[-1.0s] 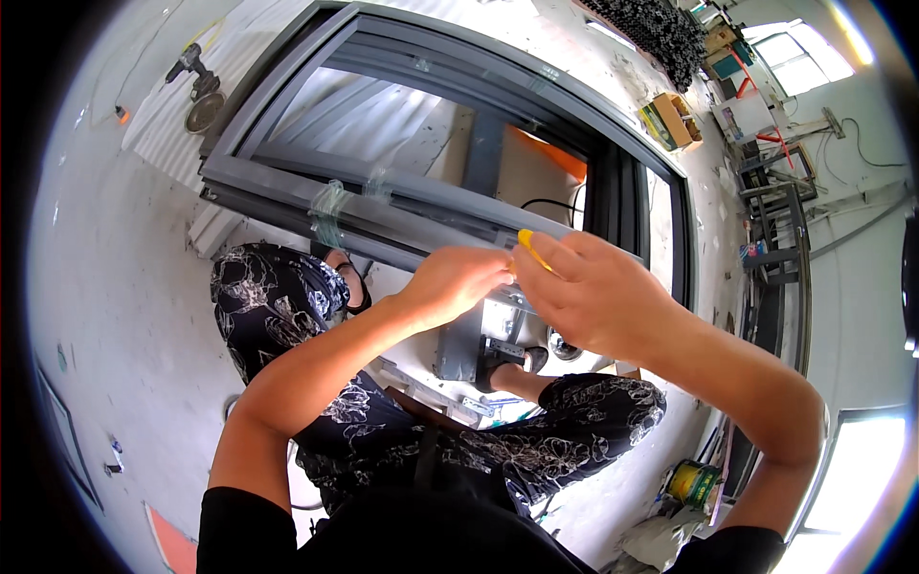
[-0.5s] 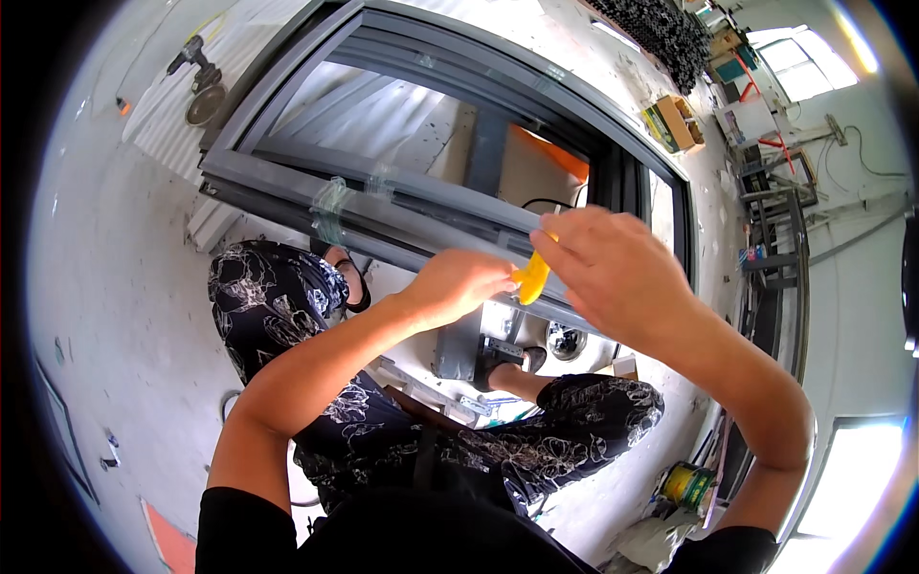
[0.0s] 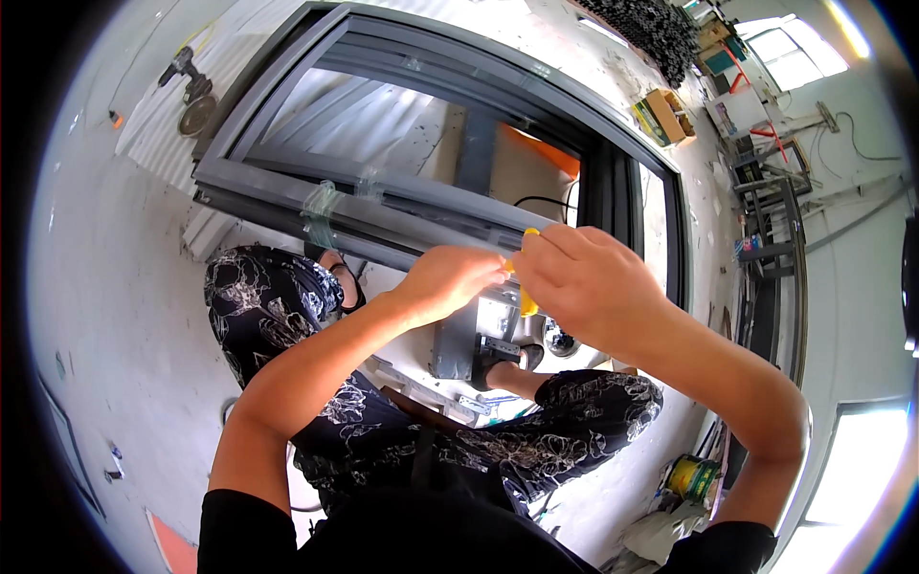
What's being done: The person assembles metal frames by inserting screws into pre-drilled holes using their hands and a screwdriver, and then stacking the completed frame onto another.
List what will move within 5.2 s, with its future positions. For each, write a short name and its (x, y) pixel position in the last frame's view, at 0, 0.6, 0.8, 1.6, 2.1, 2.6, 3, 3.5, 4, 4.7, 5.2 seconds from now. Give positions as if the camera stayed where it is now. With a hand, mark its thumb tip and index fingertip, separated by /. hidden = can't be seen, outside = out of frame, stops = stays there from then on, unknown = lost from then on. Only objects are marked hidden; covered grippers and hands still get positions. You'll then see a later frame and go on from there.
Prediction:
yellow T-handle screwdriver: (527, 270) (516, 251) (525, 263) (529, 269) (526, 267) (529, 272) (522, 269) (530, 261) (516, 275) (514, 241) (536, 254)
left hand: (497, 282)/(504, 269) (495, 284)/(498, 273) (496, 283)/(495, 272) (495, 284)/(496, 277) (494, 285)/(495, 281) (499, 284)/(497, 274) (495, 287)/(496, 278) (501, 282)/(497, 274) (496, 278)/(500, 268) (484, 266)/(474, 267) (413, 196)/(415, 188)
right hand: (533, 289)/(534, 256) (538, 268)/(535, 250) (543, 262)/(535, 236) (526, 266)/(526, 256) (520, 255)/(538, 248) (527, 265)/(533, 243) (529, 268)/(537, 256) (528, 252)/(535, 225) (527, 281)/(538, 262) (484, 249)/(487, 261) (529, 207)/(525, 236)

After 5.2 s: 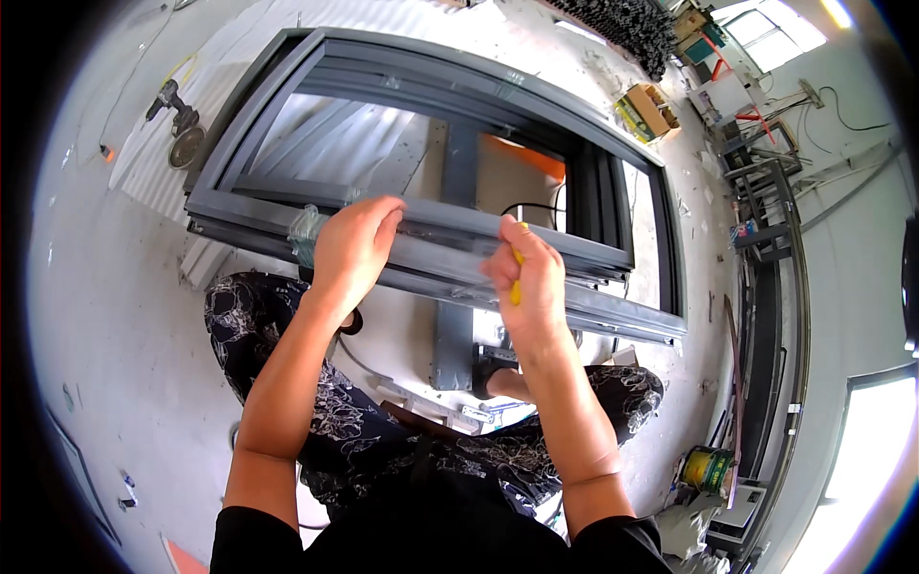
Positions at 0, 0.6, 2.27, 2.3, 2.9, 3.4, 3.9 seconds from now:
yellow T-handle screwdriver: (517, 263) (460, 242) (567, 302) (565, 303) (540, 318) (606, 290) (723, 344)
gray rectangular metal frame: (449, 179) (449, 179) (497, 198) (497, 198) (479, 188) (477, 197) (391, 199)
left hand: (395, 215)/(397, 207) (424, 328)/(426, 327) (477, 318)/(489, 334) (473, 318)/(486, 332) (380, 290)/(395, 284) (368, 270)/(386, 259) (339, 281)/(389, 256)
right hand: (506, 217)/(505, 246) (451, 243)/(454, 247) (553, 306)/(576, 309) (552, 306)/(574, 309) (522, 334)/(542, 322) (580, 324)/(606, 301) (677, 382)/(721, 352)

